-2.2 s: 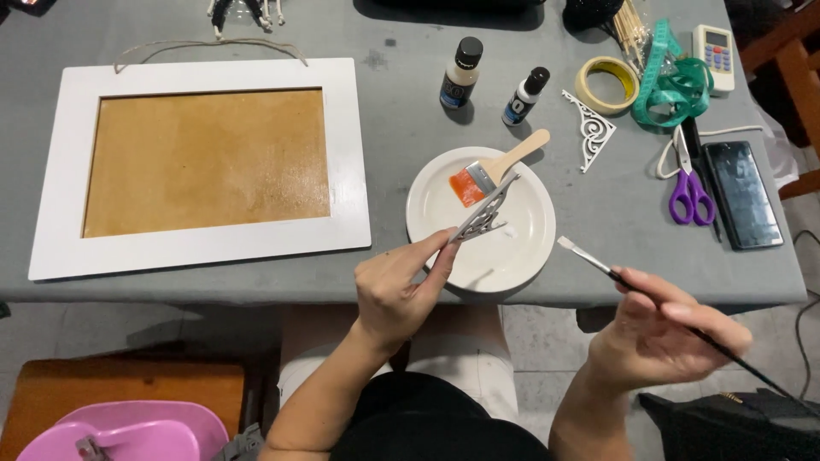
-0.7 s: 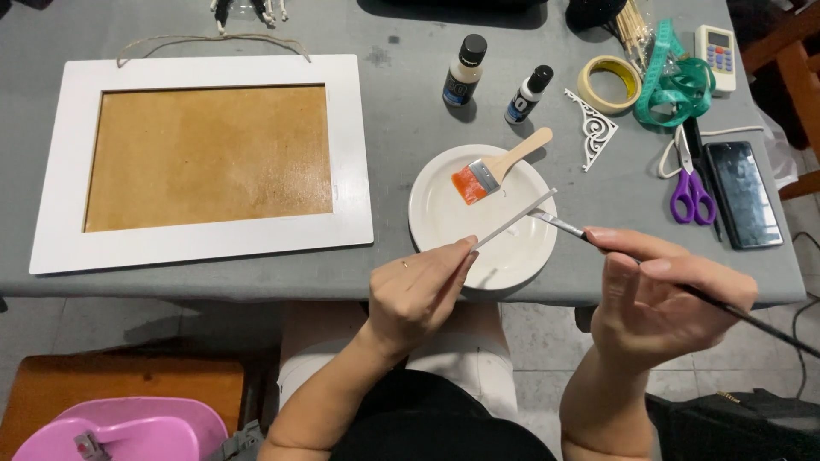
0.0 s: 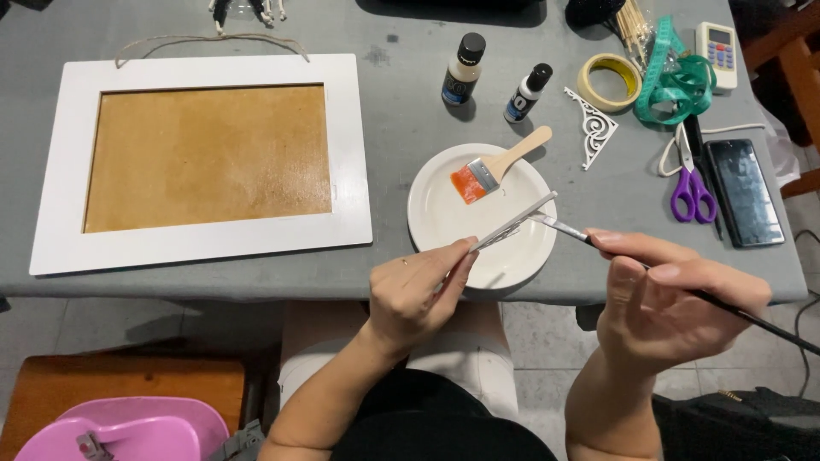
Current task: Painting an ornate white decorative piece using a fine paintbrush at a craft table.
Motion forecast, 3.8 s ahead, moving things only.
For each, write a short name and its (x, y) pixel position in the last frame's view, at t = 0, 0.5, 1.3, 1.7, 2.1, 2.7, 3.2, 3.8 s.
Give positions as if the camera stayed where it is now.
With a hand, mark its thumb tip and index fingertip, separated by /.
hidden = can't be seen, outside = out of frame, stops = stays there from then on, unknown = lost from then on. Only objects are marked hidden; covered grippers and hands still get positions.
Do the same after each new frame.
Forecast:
fine black-handled paintbrush: (679, 283) (670, 318) (637, 326) (632, 319) (670, 338) (632, 351) (639, 347) (680, 331)
right hand: (626, 256)/(664, 270) (609, 270)/(649, 293) (575, 268)/(617, 292) (561, 249)/(587, 263) (608, 292)/(653, 309) (583, 314)/(623, 335) (586, 293)/(614, 316) (617, 289)/(668, 310)

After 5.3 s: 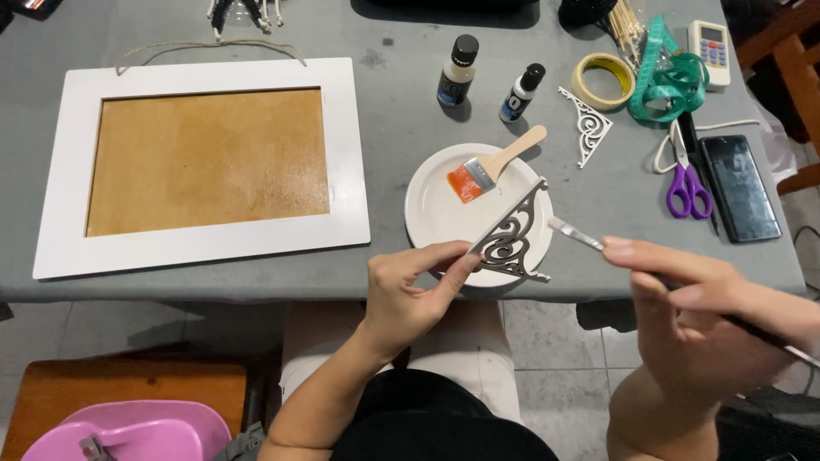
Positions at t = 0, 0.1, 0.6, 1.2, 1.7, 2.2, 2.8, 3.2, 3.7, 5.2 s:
ornate white corner piece: (510, 241) (515, 245) (525, 271) (529, 282) (533, 284) (533, 289) (525, 255) (525, 252) (524, 250) (522, 241)
fine black-handled paintbrush: (692, 295) (702, 252) (618, 172) (603, 166) (597, 167) (600, 169) (703, 293) (684, 312) (671, 342) (592, 352)
left hand: (474, 261)/(473, 250) (477, 264)/(476, 256) (483, 281)/(486, 272) (488, 287)/(497, 283) (490, 290)/(497, 286) (493, 293)/(501, 290) (483, 274)/(484, 267) (482, 273)/(486, 263) (481, 270)/(483, 260) (479, 263)/(481, 255)
right hand: (640, 261)/(662, 311) (680, 247)/(741, 250) (609, 179)/(623, 162) (603, 176)/(611, 146) (599, 175)/(600, 149) (603, 185)/(601, 154) (691, 292)/(742, 298) (644, 289)/(698, 310) (627, 320)/(682, 340) (560, 314)/(582, 341)

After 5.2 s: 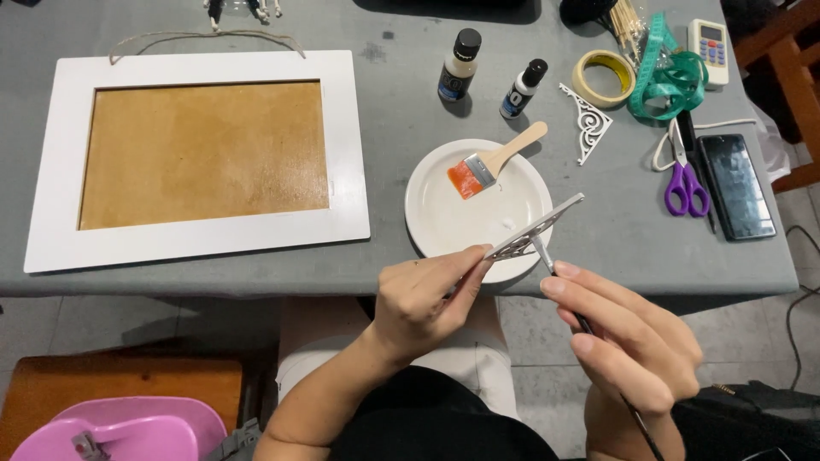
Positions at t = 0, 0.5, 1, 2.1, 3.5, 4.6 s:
ornate white corner piece: (525, 238) (524, 238) (522, 240) (522, 233) (513, 223) (524, 220)
fine black-handled paintbrush: (598, 350) (610, 345) (670, 357) (613, 350) (630, 357) (608, 339)
left hand: (482, 260)/(484, 252) (481, 256)/(482, 250) (484, 258)/(482, 249) (478, 252)/(480, 241) stops
right hand: (566, 312)/(589, 339) (570, 317)/(596, 330) (635, 345)/(682, 365) (576, 315)/(619, 342) (589, 323)/(638, 347) (571, 309)/(618, 339)

